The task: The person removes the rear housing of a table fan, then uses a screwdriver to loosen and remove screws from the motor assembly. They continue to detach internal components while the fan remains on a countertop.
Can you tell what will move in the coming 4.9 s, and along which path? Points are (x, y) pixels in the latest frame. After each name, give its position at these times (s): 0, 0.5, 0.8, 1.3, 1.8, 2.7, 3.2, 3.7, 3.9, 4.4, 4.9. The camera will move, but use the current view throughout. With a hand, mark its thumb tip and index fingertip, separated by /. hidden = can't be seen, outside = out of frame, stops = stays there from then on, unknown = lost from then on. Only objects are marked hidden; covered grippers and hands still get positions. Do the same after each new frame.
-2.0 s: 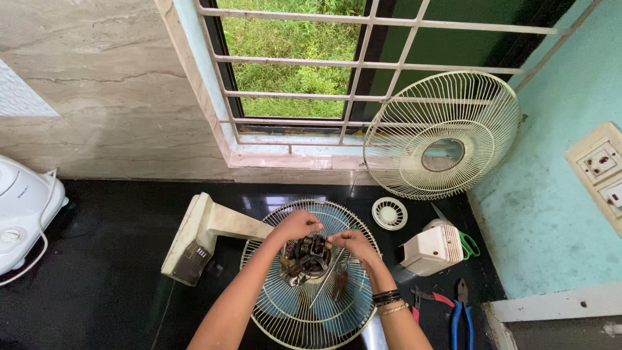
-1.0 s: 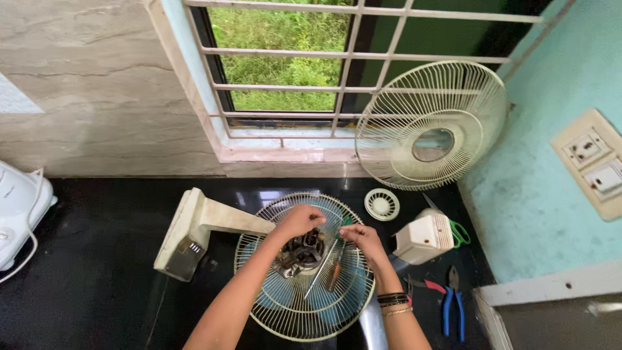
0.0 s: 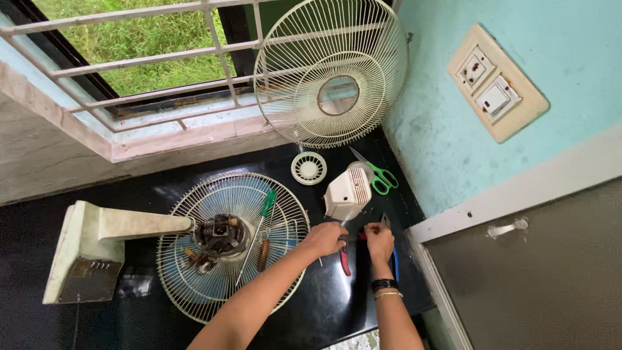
brown-handled screwdriver: (266, 241) (266, 241) (266, 241) (267, 245) (289, 235) (289, 228) (285, 227) stops
left hand: (344, 244)/(346, 234) (322, 239)/(324, 230) (273, 221)/(275, 212) (213, 229)/(215, 220) (231, 243)/(231, 218) (232, 248)/(237, 217) (232, 248)/(237, 218) (232, 248)/(236, 217) (233, 247)/(236, 216) (237, 245)/(236, 214) (267, 235)/(269, 229)
right hand: (368, 227)/(370, 226) (347, 229)/(347, 227) (315, 239)/(320, 242) (266, 253)/(288, 251) (290, 238)/(297, 254) (296, 233)/(296, 224) (292, 232)/(293, 222) stops

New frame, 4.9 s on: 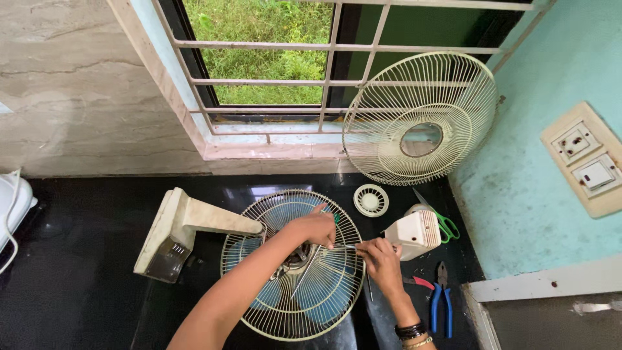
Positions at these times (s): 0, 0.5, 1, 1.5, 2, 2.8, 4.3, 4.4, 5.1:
right hand: (361, 253)/(358, 247) (363, 249)/(365, 239) (365, 250)/(364, 246) (364, 250)/(363, 246) (361, 251)/(361, 247) (363, 257)/(364, 249) (363, 249)/(367, 254) (363, 252)/(367, 250) (367, 251)/(371, 258)

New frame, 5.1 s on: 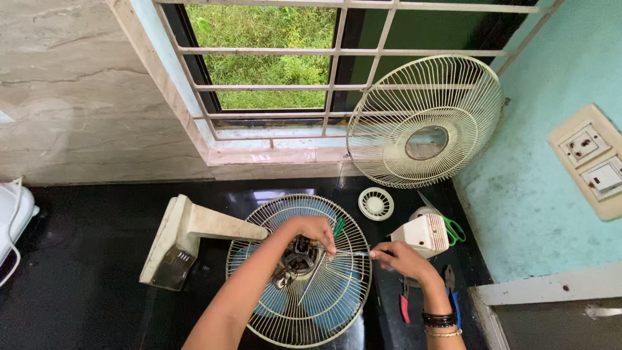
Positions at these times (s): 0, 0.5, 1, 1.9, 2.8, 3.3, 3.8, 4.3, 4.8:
left hand: (333, 252)/(331, 252) (332, 251)/(330, 253) (331, 251)/(329, 254) (332, 250)/(327, 255) (327, 254)/(326, 253) (328, 253)/(328, 254) (329, 254)/(327, 253) (334, 253)/(326, 250) (306, 259)/(311, 231)
right hand: (370, 253)/(374, 260) (368, 252)/(373, 265) (368, 251)/(367, 265) (363, 260)/(366, 258) (362, 261)/(367, 267) (359, 270)/(365, 261) (360, 269)/(367, 257) (360, 275)/(367, 264) (350, 257)/(360, 260)

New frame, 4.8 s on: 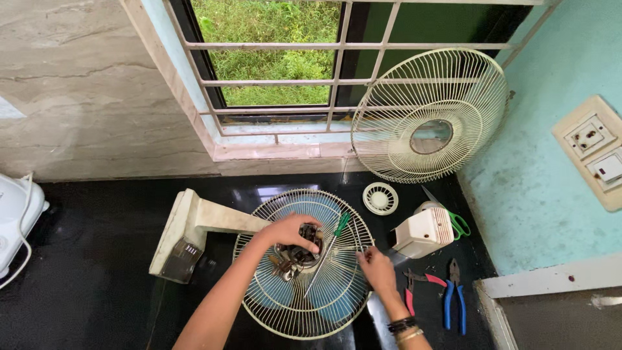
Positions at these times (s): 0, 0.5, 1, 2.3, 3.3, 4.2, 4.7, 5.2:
brown-handled screwdriver: (360, 249) (336, 294) stops
right hand: (357, 252)/(367, 255) (330, 248)/(331, 251) (323, 243)/(322, 246) stops

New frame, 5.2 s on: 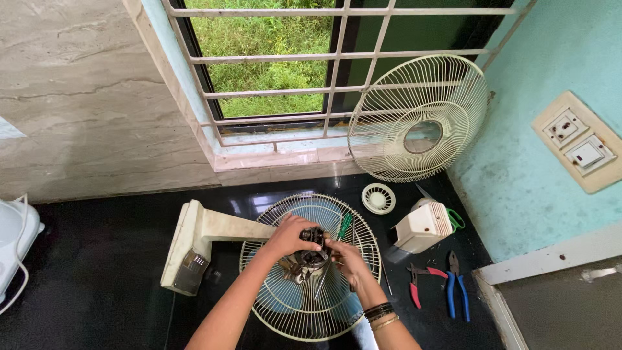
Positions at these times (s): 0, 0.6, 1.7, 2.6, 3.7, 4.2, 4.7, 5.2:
left hand: (319, 253)/(318, 226) (319, 252)/(318, 227) (319, 253)/(319, 228) (338, 246)/(340, 225) (371, 256)/(379, 252) (310, 219)/(312, 212) (284, 247)/(283, 242) (289, 236)/(289, 233)
right hand: (327, 241)/(328, 248) (328, 244)/(329, 245) (327, 243)/(326, 246) (388, 258)/(391, 256) (381, 252)/(387, 260) (362, 244)/(361, 239) (331, 257)/(333, 255) (354, 259)/(357, 257)

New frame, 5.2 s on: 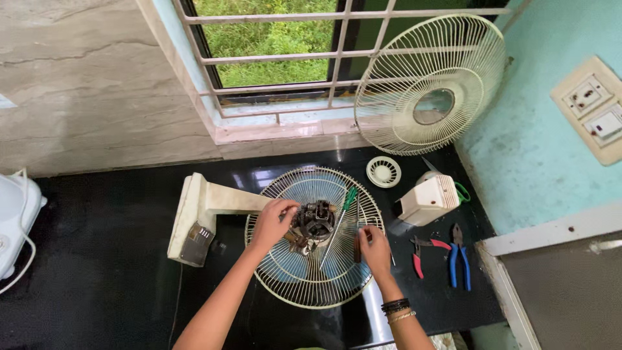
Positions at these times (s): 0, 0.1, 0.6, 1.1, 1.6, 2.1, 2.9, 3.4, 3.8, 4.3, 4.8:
red-handled wire cutter: (424, 249) (424, 249) (424, 249) (424, 249) (427, 249) (389, 239) (376, 234) (364, 242) (354, 241) (347, 237) (343, 239)
left hand: (296, 209)/(296, 205) (299, 207)/(300, 202) (311, 212)/(303, 214) (355, 246)/(362, 241) (366, 269)/(369, 264) (391, 241)/(394, 224) (367, 235)/(373, 237) (354, 243)/(352, 242) (317, 217)/(312, 210) (322, 219)/(314, 196) (322, 219)/(314, 197)
right hand: (360, 230)/(364, 229) (360, 237)/(363, 233) (383, 233)/(384, 230) (403, 253)/(420, 249) (418, 256)/(424, 259) (393, 244)/(391, 238) (365, 255)/(389, 206) (360, 261)/(374, 221) (348, 258)/(361, 222) (343, 258)/(358, 223) (335, 261)/(359, 229)

